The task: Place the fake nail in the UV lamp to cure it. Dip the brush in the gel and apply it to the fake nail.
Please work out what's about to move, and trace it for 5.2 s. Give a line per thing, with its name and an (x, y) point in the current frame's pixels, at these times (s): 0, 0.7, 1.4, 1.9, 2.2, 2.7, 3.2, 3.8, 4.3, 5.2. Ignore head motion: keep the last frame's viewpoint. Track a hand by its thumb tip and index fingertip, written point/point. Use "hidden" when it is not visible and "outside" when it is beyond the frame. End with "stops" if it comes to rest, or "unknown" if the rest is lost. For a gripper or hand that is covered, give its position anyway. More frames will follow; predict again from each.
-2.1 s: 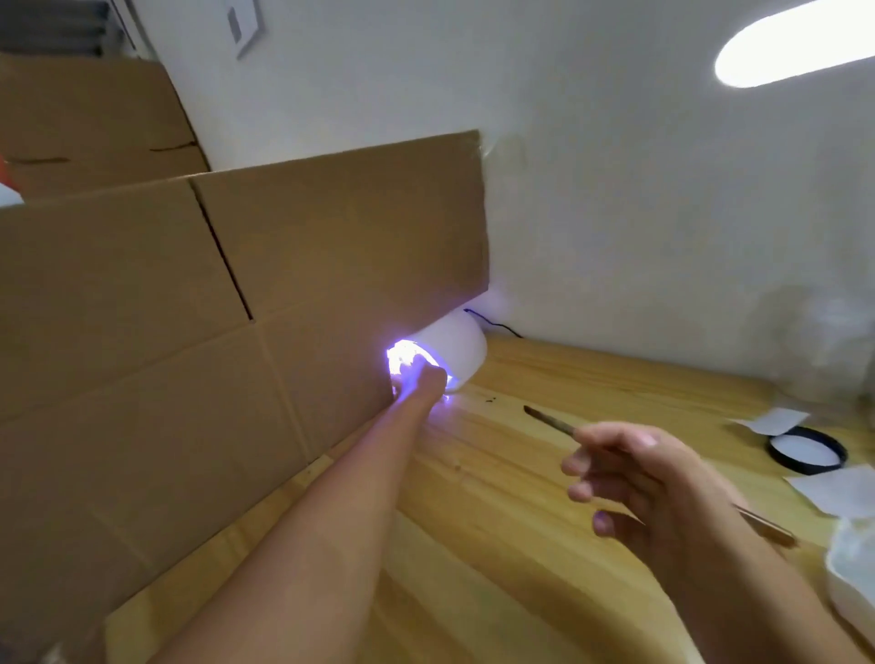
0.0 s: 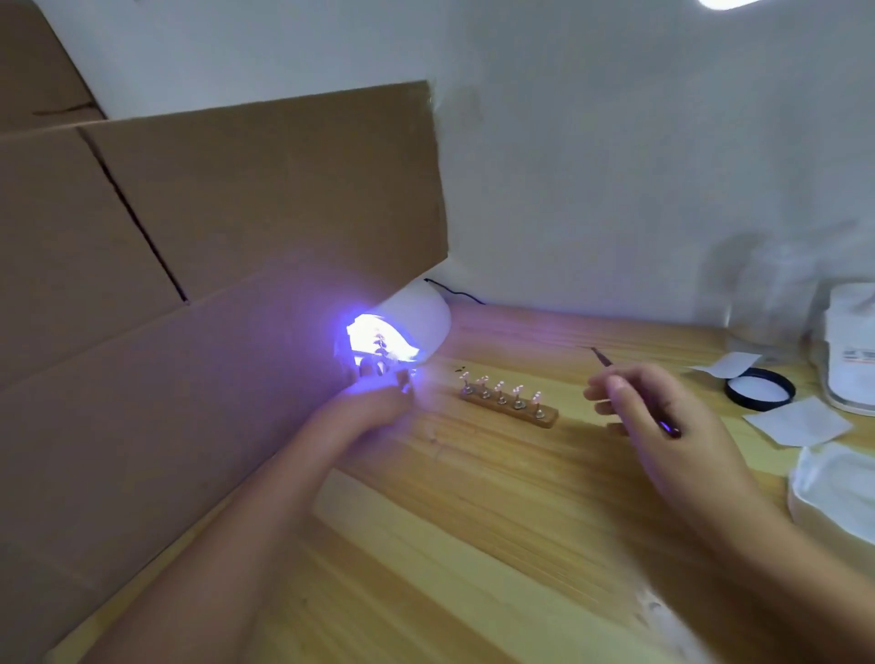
brown-handled nail brush: (636, 392) (642, 428) outside outside outside hidden outside outside outside outside
wooden stand with pink dotted nails: (383, 372) (555, 537) outside outside outside outside stops
pink dotted fake nail on metal peg: hidden (579, 554) outside outside outside outside outside outside (773, 421) (715, 450)
pink dotted fake nail on metal peg: hidden (564, 532) outside outside outside outside stops
left hand: (401, 383)/(398, 386) (461, 512)/(460, 442) outside/(814, 644) outside outside outside outside outside (754, 440)/(792, 435) (710, 456)/(725, 451)
right hand: (604, 383)/(591, 386) (616, 458)/(615, 442) outside outside outside outside outside outside outside outside

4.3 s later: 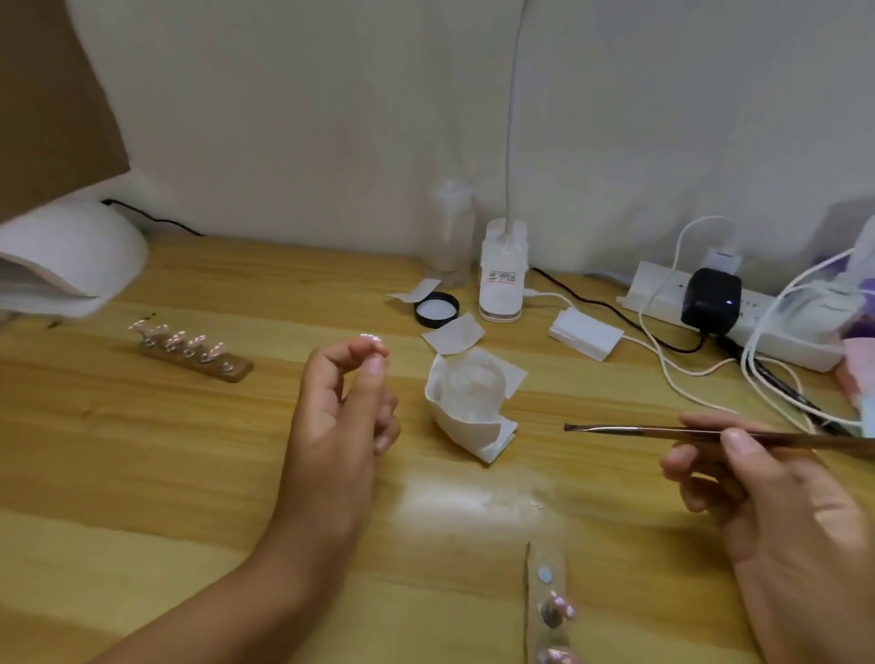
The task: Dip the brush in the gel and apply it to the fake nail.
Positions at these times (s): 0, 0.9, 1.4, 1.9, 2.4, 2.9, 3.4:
brown-handled nail brush: (722, 435) (665, 394) (672, 400) (654, 416) (607, 424) (580, 407) (575, 412)
pink dotted fake nail on metal peg: (370, 341) (364, 372) (366, 375) (371, 375) (376, 378) (408, 372) (437, 381)
left hand: (372, 360)/(387, 351) (370, 378)/(372, 371) (369, 377)/(383, 375) (376, 380)/(395, 378) (385, 377)/(394, 391) (416, 377)/(427, 390) (444, 393)/(456, 392)
right hand: (731, 421)/(673, 413) (669, 394)/(630, 367) (652, 407)/(617, 373) (656, 430)/(637, 407) (636, 413)/(588, 399) (603, 399)/(563, 387) (601, 410)/(554, 392)

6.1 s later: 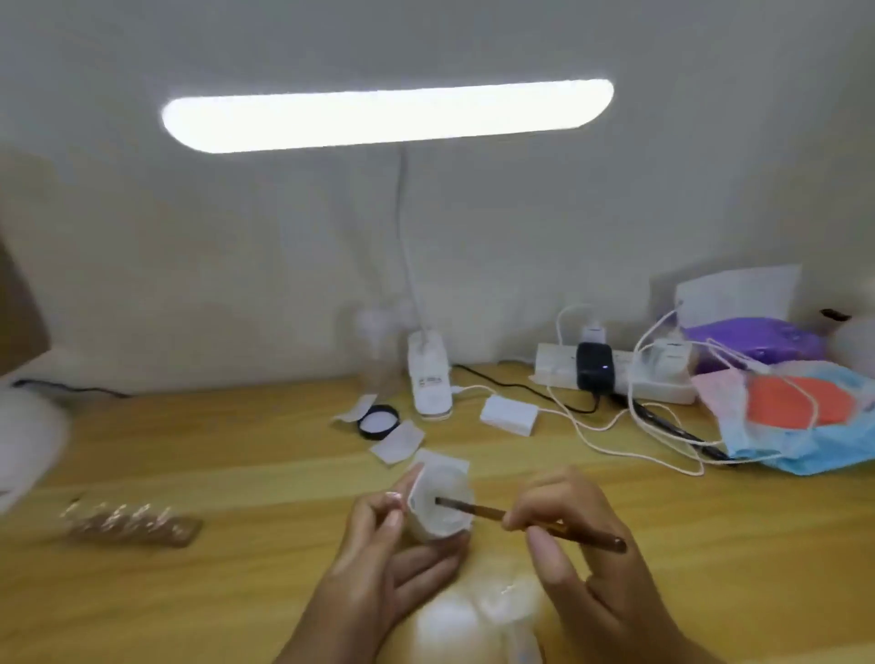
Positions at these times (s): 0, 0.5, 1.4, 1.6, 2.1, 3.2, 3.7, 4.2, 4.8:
brown-handled nail brush: hidden (507, 510) (576, 472) (568, 458) (565, 458) (571, 505) (561, 518) (566, 507) (554, 526)
pink dotted fake nail on metal peg: hidden (409, 506) (384, 486) (386, 486) (385, 485) (442, 557) (445, 561) (449, 564) (451, 572)
paper-wrapped gel jar: hidden (441, 509) (428, 499) stops

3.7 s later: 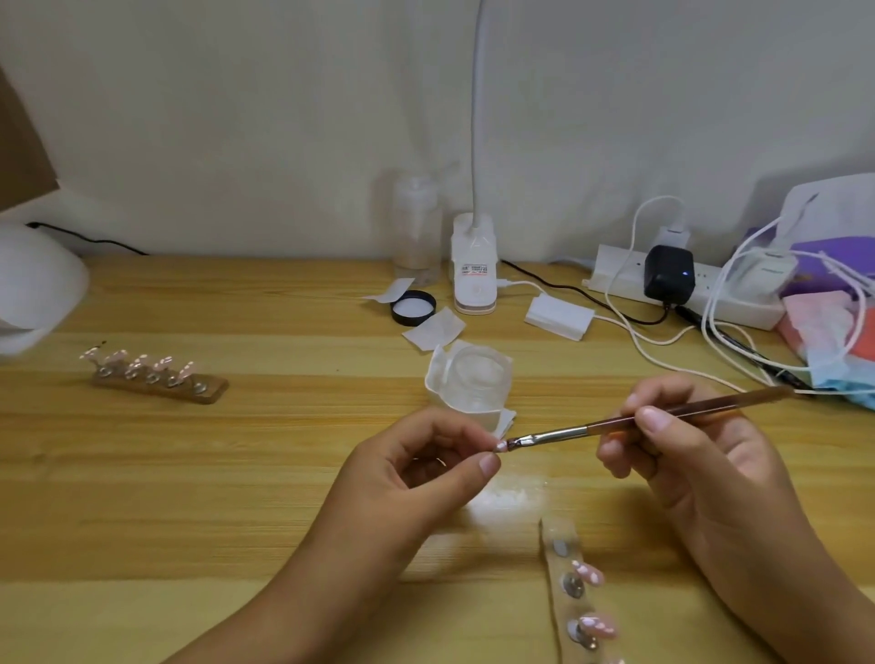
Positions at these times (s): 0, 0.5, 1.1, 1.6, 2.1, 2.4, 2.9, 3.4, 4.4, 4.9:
brown-handled nail brush: (647, 419) (657, 407) (644, 425) (665, 409) (654, 419) (649, 429) (665, 404) (651, 417) (661, 429) (661, 416)
pink dotted fake nail on metal peg: (500, 446) (505, 450) (509, 458) (513, 456) (514, 464) (513, 470) (517, 456) (517, 459) (519, 465) (512, 453)
left hand: (498, 470)/(500, 458) (502, 473)/(505, 461) (506, 479)/(517, 475) (511, 483)/(516, 478) (508, 484)/(513, 480) (505, 486)/(517, 484) (507, 469)/(521, 464) (516, 471)/(524, 463) (509, 478)/(518, 478) (507, 471)/(528, 458)
right hand: (639, 424)/(634, 421) (650, 408)/(638, 403) (637, 416)/(630, 427) (667, 397)/(633, 400) (672, 413)/(623, 414) (662, 424)/(619, 429) (669, 390)/(636, 394) (672, 415)/(619, 413) (653, 425)/(629, 445) (653, 406)/(626, 420)

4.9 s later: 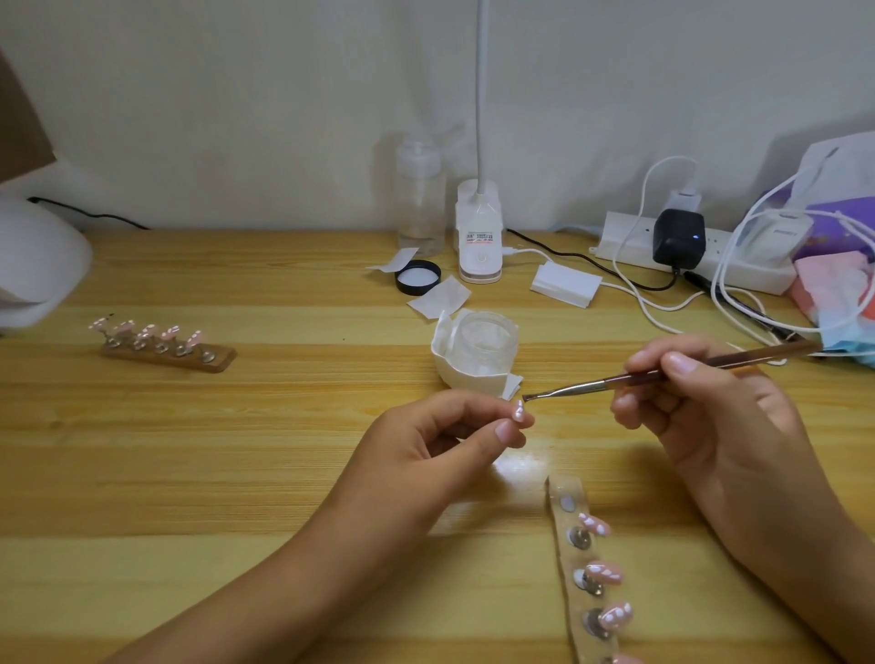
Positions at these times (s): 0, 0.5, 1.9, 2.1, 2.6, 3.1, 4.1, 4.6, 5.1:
brown-handled nail brush: (670, 372) (658, 383) (662, 364) (651, 375) (651, 373) (683, 351) (676, 353) (716, 347) (687, 364)
pink dotted fake nail on metal peg: (520, 411) (523, 415) (533, 427) (529, 422) (526, 427) (546, 440) (579, 491) stops
pink dotted fake nail on metal peg: (589, 527) (589, 527) (589, 527) (589, 527) (589, 527) (589, 527) (594, 528) (543, 451) (416, 344)
left hand: (515, 428)/(536, 416) (532, 432)/(532, 416) (529, 440)/(531, 444) (531, 437)/(530, 436) (523, 445)/(531, 440) (561, 457)/(548, 439) (615, 561)/(593, 508) (547, 485)/(551, 471) (437, 351)/(437, 350)
right hand: (662, 363)/(634, 376) (656, 366)/(632, 388) (675, 338)/(634, 366) (667, 345)/(620, 371) (668, 348)/(624, 372) (688, 329)/(646, 343) (680, 328)/(636, 346) (704, 335)/(666, 332) (658, 367)/(629, 337)

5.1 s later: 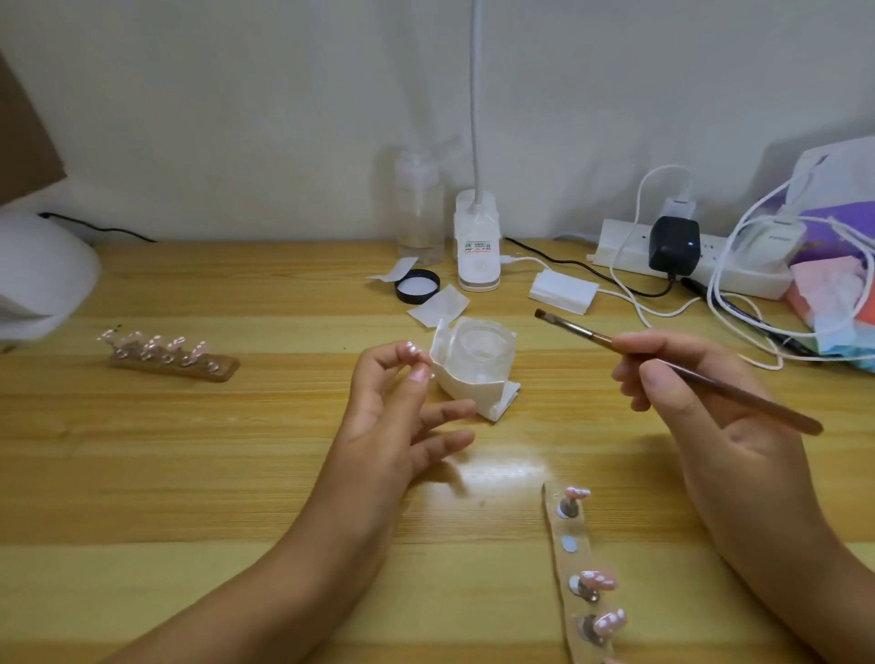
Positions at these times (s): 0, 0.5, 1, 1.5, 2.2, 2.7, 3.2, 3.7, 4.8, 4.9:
brown-handled nail brush: (677, 371) (532, 290) (560, 333) (645, 378) (605, 427) (620, 420) (697, 372) (676, 383) (644, 373) (641, 374)
pink dotted fake nail on metal peg: (413, 353) (416, 354) (438, 362) (450, 366) (468, 371) (464, 371) (441, 354) (440, 349) (512, 422) (512, 422)
paper-wrapped gel jar: (476, 360) (470, 362) (492, 385) (507, 385) (509, 397) (505, 394) (492, 380) (489, 373) (489, 365) (489, 365)
left hand: (434, 360)/(433, 358) (422, 355)/(434, 357) (458, 380)/(469, 377) (467, 390)/(472, 390) (475, 390)/(491, 390) (478, 390)/(493, 391) (459, 379)/(464, 373) (461, 373)/(464, 371) (510, 440)/(514, 433) (504, 439)/(514, 434)
right hand: (649, 374)/(621, 345) (500, 297)/(477, 320) (541, 331)/(505, 351) (608, 371)/(576, 378) (565, 408)/(542, 411) (578, 407)/(546, 410) (667, 355)/(635, 377) (644, 387)/(619, 381) (634, 368)/(626, 375) (631, 371)/(623, 379)

